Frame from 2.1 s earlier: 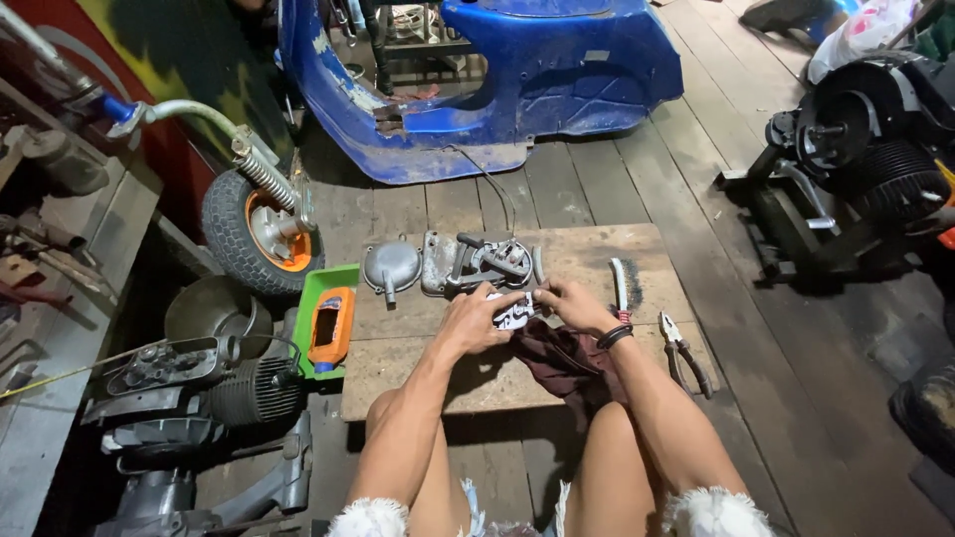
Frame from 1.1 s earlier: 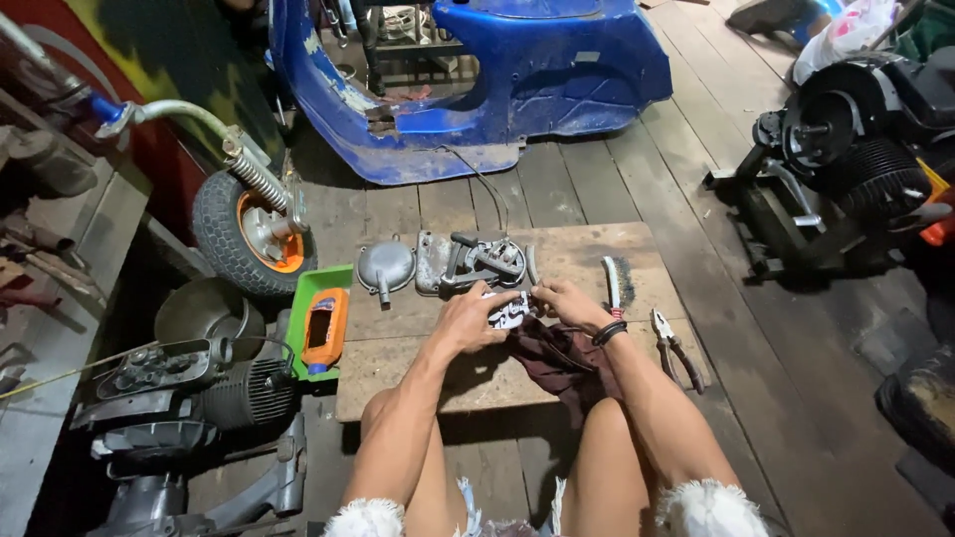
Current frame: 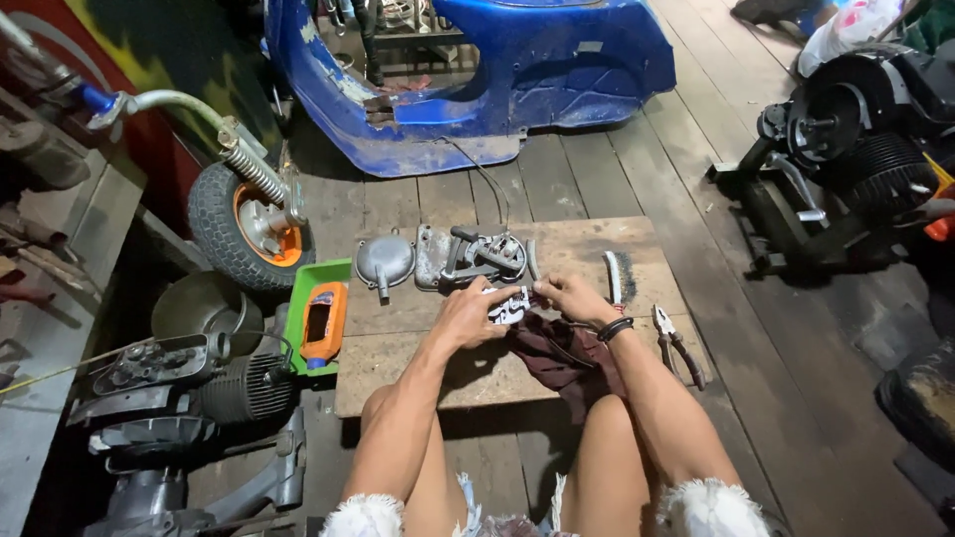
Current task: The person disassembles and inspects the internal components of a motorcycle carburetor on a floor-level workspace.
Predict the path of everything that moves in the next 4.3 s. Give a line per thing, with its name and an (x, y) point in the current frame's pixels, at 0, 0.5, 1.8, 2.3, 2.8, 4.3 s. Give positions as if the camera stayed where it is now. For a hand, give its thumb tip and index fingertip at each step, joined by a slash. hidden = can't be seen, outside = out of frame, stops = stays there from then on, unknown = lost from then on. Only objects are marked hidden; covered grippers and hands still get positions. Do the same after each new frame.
right hand: (536, 285)/(541, 298) (538, 292)/(540, 293) (535, 300)/(537, 288) (537, 285)/(538, 292) (539, 281)/(543, 300) (533, 287)/(533, 277)

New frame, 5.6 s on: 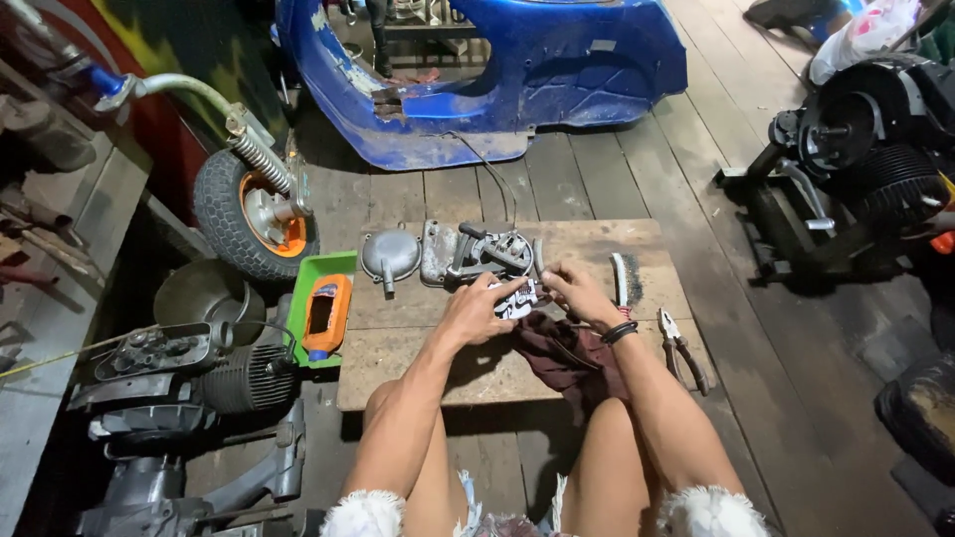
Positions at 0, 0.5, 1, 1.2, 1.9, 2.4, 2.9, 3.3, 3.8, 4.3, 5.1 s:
right hand: (543, 277)/(546, 280) (544, 280)/(544, 298) (540, 279)/(541, 288) (539, 287)/(539, 286) (539, 278)/(544, 297) (539, 289)/(538, 290) (536, 284)/(539, 288) (538, 278)/(545, 303) (537, 280)/(543, 303) (538, 284)/(541, 295) (546, 286)/(544, 288)

